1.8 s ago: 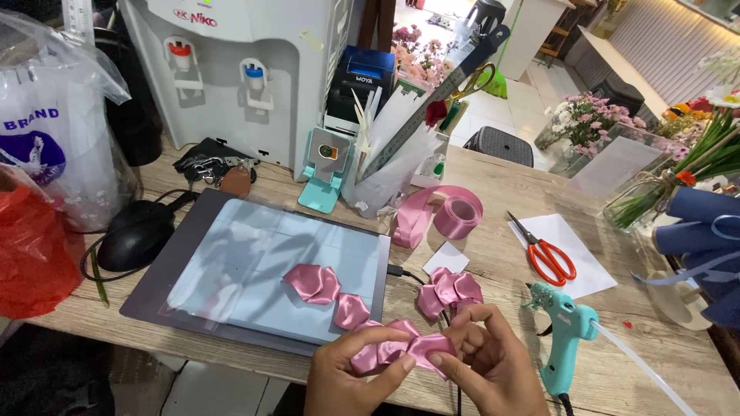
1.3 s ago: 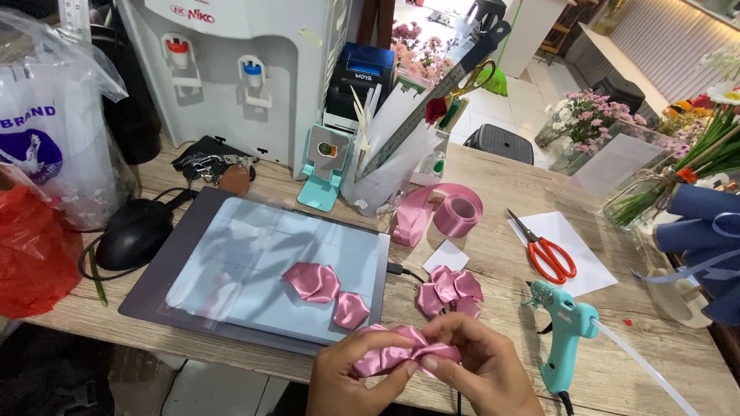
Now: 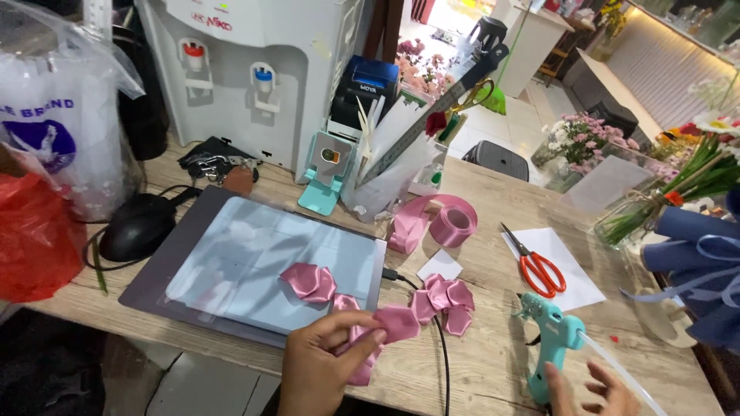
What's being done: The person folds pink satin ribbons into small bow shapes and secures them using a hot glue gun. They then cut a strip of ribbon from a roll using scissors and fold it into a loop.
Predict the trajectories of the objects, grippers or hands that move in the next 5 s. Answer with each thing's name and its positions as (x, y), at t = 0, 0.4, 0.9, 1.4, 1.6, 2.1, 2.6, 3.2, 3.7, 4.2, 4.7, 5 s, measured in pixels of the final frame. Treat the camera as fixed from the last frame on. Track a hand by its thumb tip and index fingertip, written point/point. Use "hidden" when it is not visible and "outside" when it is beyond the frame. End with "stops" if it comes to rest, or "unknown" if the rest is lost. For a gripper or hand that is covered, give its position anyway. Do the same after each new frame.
teal hot glue gun: (555, 335) (564, 338) (509, 362) (468, 380) (478, 378) (543, 324) (542, 334) stops
chain of pink satin petals: (376, 335) (369, 329) (382, 334) (373, 333) (370, 332) (333, 310) (330, 303) (311, 302) (342, 306) (345, 306) (365, 340) (370, 347)
pair of pink satin petals: (308, 282) (308, 282) (308, 282) (308, 282) (308, 282) (308, 282) (308, 282) (360, 329) (381, 336) (388, 311) (415, 344) (409, 342)
left hand: (384, 336)/(380, 329) (377, 334)/(381, 320) (395, 344)/(394, 327) (388, 343)/(386, 329) (380, 340)/(378, 325) (335, 313)/(337, 295) (331, 314)/(326, 300) (316, 308)/(313, 295) (351, 314)/(352, 284) (354, 307)/(361, 297) (381, 353)/(389, 331) (384, 358)/(391, 338)
right hand: (548, 362)/(593, 365) (530, 350)/(530, 331) unknown

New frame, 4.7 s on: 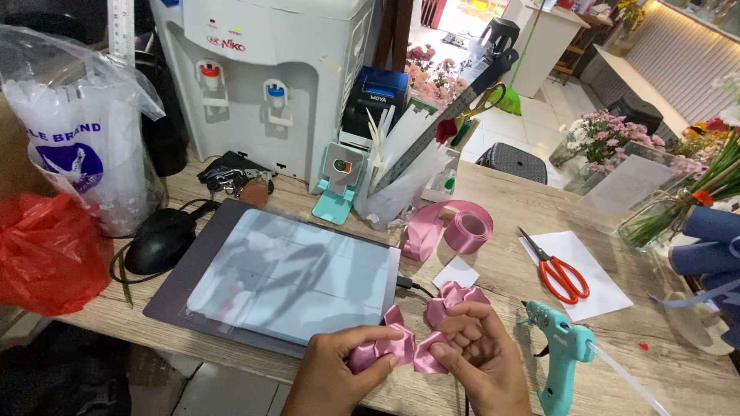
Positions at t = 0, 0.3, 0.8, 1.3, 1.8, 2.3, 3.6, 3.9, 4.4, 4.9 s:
teal hot glue gun: (564, 343) (564, 343) (564, 343) (564, 343) (564, 343) (564, 343) (564, 343) (566, 342) (603, 352) (603, 354)
chain of pink satin petals: (382, 349) (386, 356) (387, 355) (386, 362) (398, 376) (404, 385) (459, 309) stops
pair of pink satin petals: (430, 354) (424, 351) (420, 350) hidden hidden hidden hidden (397, 356) (383, 350) (352, 322)
left hand: (397, 361)/(404, 339) (401, 367)/(407, 346) (407, 365)/(405, 348) (411, 370)/(400, 328) (415, 384)/(413, 374) (423, 397)/(417, 360) (407, 363)/(398, 345) (403, 368)/(398, 326) (400, 346)/(394, 342) (366, 318)/(360, 311)
right hand: (436, 345)/(451, 312) (428, 348)/(441, 316) (419, 352)/(433, 320) (415, 367)/(428, 326) (412, 381)/(416, 377) (420, 391)/(427, 389) (511, 348)/(525, 347) (546, 360)/(568, 372) (580, 367)/(606, 391) (398, 344)/(403, 331)

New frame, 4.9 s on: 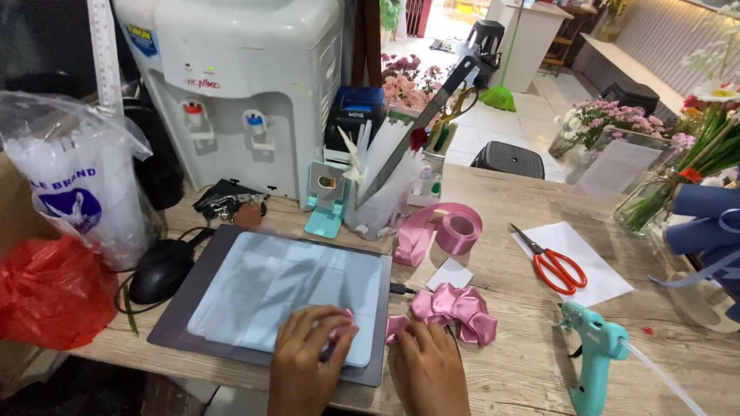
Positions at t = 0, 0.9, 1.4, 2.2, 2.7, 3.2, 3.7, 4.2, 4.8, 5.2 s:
small white card: (450, 275) (450, 275) (450, 275) (450, 275) (450, 275) (454, 281) (450, 262) (415, 228) (454, 276) (436, 258)
chain of pink satin petals: (456, 310) (456, 310) (461, 305) (307, 262) (287, 276) stops
cluster of pink satin petals: (453, 305) (453, 305) (464, 301) (317, 257) (304, 260) (320, 261) stops
pair of pink satin petals: (340, 329) (330, 306) (329, 314) stops
left hand: (354, 325)/(348, 319) (357, 341)/(347, 325) (459, 341)/(452, 305) (301, 270)/(292, 255) (300, 289)/(281, 267) (443, 292)/(432, 274) (454, 263)/(454, 248) (413, 226)/(411, 208) (469, 264)/(462, 266) (446, 227)/(455, 226)
right hand: (394, 348)/(398, 335) (470, 314)/(482, 294) (473, 313)/(472, 308) (315, 259)/(321, 248) (354, 275)/(353, 268) (450, 281)/(472, 270) (475, 254)/(472, 260) (431, 263)/(422, 257) (492, 243)/(501, 231) (494, 257)/(493, 221)

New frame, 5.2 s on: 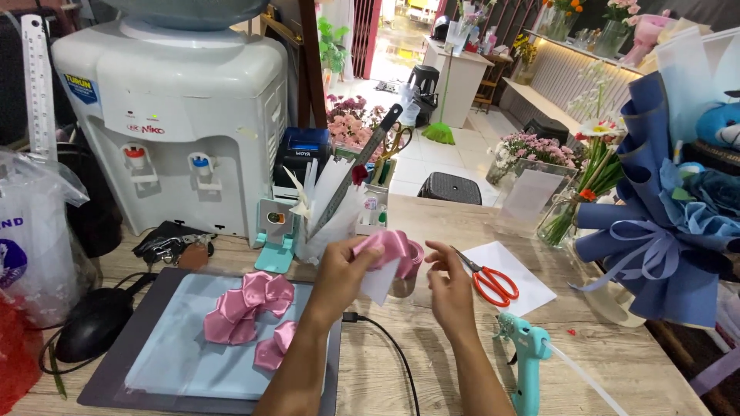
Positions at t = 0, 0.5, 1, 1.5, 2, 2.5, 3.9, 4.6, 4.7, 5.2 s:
pink satin ribbon roll: (405, 275) (406, 258) (424, 265) (453, 274) (428, 270) (379, 260) (372, 248) stops
small white card: (379, 278) (359, 264) (380, 269) (401, 287) (369, 339) (337, 369) (327, 293) (360, 302) (369, 303) (385, 335)
left hand: (383, 248)/(392, 248) (342, 233)/(357, 256) (403, 278)/(411, 243) (420, 299)/(425, 284) (386, 336)/(371, 350) (360, 384)/(345, 379) (346, 286)/(342, 274) (372, 300)/(374, 295) (374, 307)/(377, 299) (396, 336)/(367, 286)
right hand: (432, 274)/(428, 242) (403, 273)/(407, 260) (431, 288)/(446, 243) (477, 290)/(458, 243) (445, 275)/(422, 241) (384, 259)/(383, 248) (403, 318)/(409, 314) (404, 318)/(400, 317) (404, 333)/(405, 331) (409, 347)/(422, 338)

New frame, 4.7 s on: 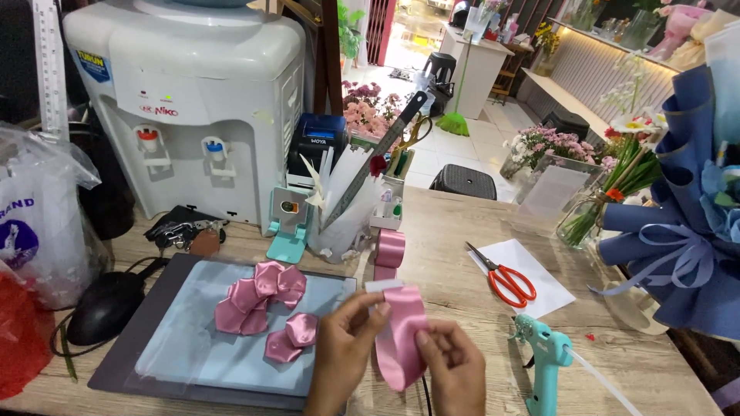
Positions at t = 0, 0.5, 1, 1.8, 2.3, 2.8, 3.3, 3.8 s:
small white card: (382, 303) (397, 338) (411, 354) (426, 375) (435, 375) (407, 400) (408, 356) (407, 346)
left hand: (387, 308)/(390, 299) (409, 339)/(380, 285) (421, 356)/(405, 299) (426, 394)/(425, 344) (419, 409)/(415, 387) (395, 386)/(400, 365) (397, 373)/(392, 360) (397, 370)/(390, 350)
right hand: (416, 335)/(417, 332) (421, 350)/(435, 341) (433, 338)/(430, 331) (450, 352)/(446, 351) (453, 350)/(445, 345) (411, 372)/(405, 370) (437, 364)/(423, 355) (420, 364)/(417, 357)

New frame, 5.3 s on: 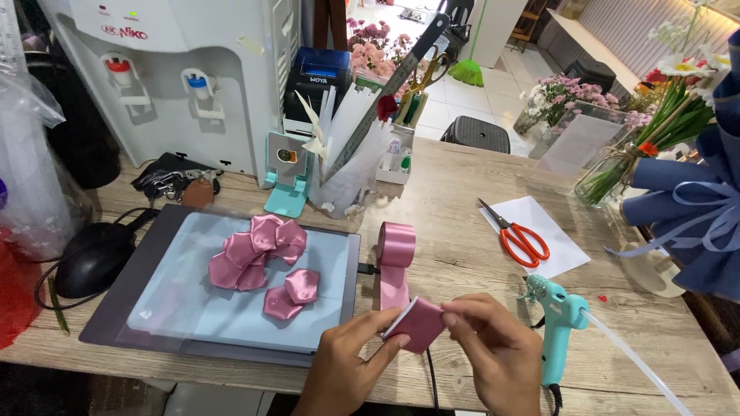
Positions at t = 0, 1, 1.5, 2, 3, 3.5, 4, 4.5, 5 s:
small white card: (415, 324) (420, 295) (422, 296) (423, 295) (416, 319) (427, 321) (413, 305) (412, 300) (410, 300)
left hand: (406, 338)/(406, 309) (397, 328)/(388, 311) (396, 326)/(391, 315) (404, 328)/(393, 311) (402, 339)/(396, 310) (399, 326)/(399, 311) (392, 321)/(392, 287) (395, 333)/(390, 292) (389, 332)/(385, 292)
right hand: (448, 319)/(445, 309) (452, 280)/(454, 271) (454, 278)/(457, 267) (454, 274)/(452, 264) (433, 291)/(425, 287) (441, 300)/(427, 309) (445, 299)/(437, 284) (439, 280)/(436, 273) (439, 279)/(436, 274)

